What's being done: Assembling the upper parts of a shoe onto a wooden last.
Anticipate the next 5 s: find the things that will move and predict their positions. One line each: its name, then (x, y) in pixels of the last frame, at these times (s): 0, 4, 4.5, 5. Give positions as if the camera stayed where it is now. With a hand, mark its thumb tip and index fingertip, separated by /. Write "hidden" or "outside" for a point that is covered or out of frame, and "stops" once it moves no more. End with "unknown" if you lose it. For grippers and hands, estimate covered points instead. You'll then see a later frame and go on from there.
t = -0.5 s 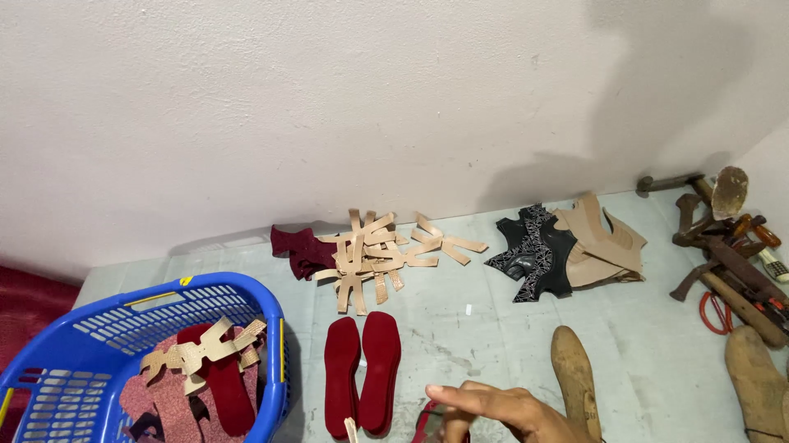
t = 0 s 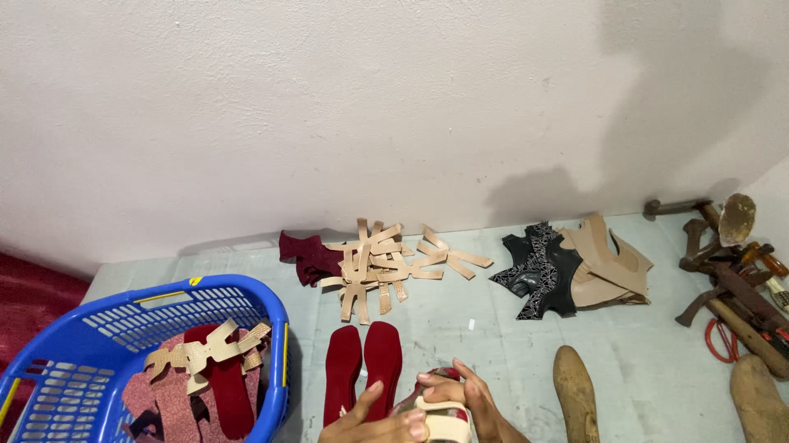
wooden shoe last with black cord: (444, 416) hidden hidden (479, 382)
red sandal with beige strap: (444, 406) (486, 364) (477, 369) (484, 367)
left hand: (401, 439)/(412, 425) (462, 393)/(454, 395) (453, 391)/(455, 368) (443, 396)/(448, 358)

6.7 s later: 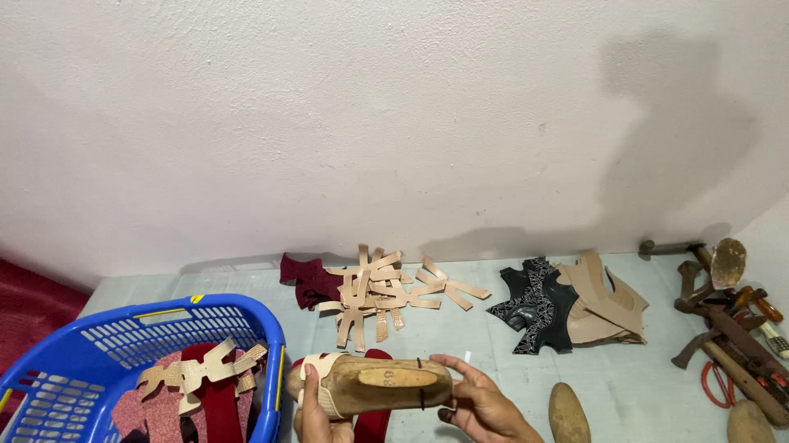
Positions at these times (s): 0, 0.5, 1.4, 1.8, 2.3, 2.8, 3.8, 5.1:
wooden shoe last with black cord: (372, 384) (377, 397) (367, 420) (358, 427) outside outside (522, 436) (533, 436)
red sandal with beige strap: (328, 379) (329, 375) (324, 400) (328, 406) outside outside (443, 433) outside
left hand: (306, 368)/(321, 361) (310, 370)/(328, 359) (317, 388)/(320, 380) (318, 388)/(322, 383) (329, 402)/(329, 396) outside (433, 399)/(430, 401) outside/(430, 439)
right hand: (446, 387)/(432, 363) (423, 402)/(409, 377) outside/(408, 396) outside/(401, 421) outside outside outside outside/(456, 436)

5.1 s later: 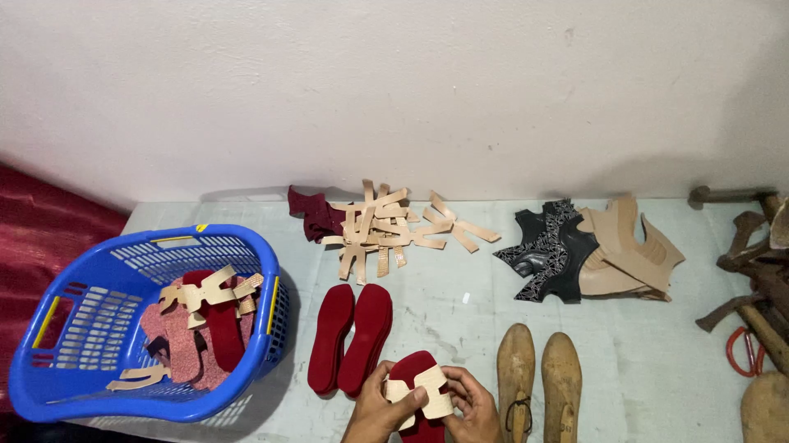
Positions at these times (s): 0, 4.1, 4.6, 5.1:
red sandal with beige strap: (419, 396) (143, 350) stops

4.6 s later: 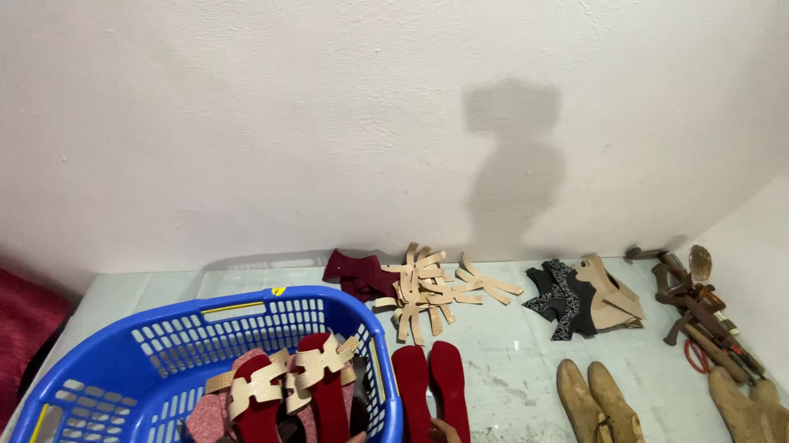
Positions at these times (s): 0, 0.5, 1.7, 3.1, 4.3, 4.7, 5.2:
wooden shoe last with black cord: (613, 401) (613, 401) (613, 401) (613, 401) (614, 380) (597, 344) (573, 334)
red insole: (449, 388) (449, 388) (438, 389) (552, 398) (590, 366) (585, 337) (559, 314)

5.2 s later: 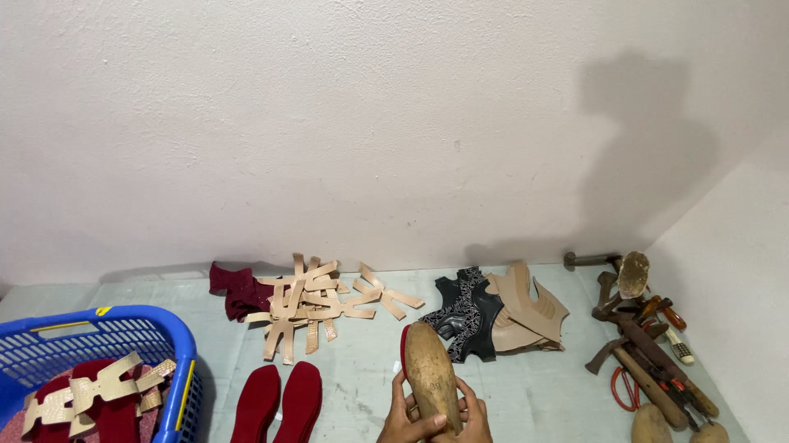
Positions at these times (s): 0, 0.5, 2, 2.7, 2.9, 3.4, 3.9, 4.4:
wooden shoe last with black cord: (432, 379) (426, 379) (363, 361) (370, 367) (373, 365) (366, 365) (348, 358) (363, 369)
red insole: (406, 357) (401, 350) (371, 329) (366, 320) (361, 315) (369, 325) (364, 330) (378, 341)
left hand: (438, 411)/(407, 368) (442, 419)/(405, 369) (360, 370)/(334, 346) (378, 378)/(338, 356) (382, 376)/(336, 356) (372, 380)/(331, 351) (350, 378)/(318, 343) (325, 371)/(341, 342)
right hand: (431, 422)/(460, 380) (428, 418)/(454, 380) (423, 426)/(439, 387) (405, 427)/(436, 378) (406, 425)/(438, 377) (411, 427)/(440, 383) (463, 417)/(457, 421) (447, 391)/(444, 399)

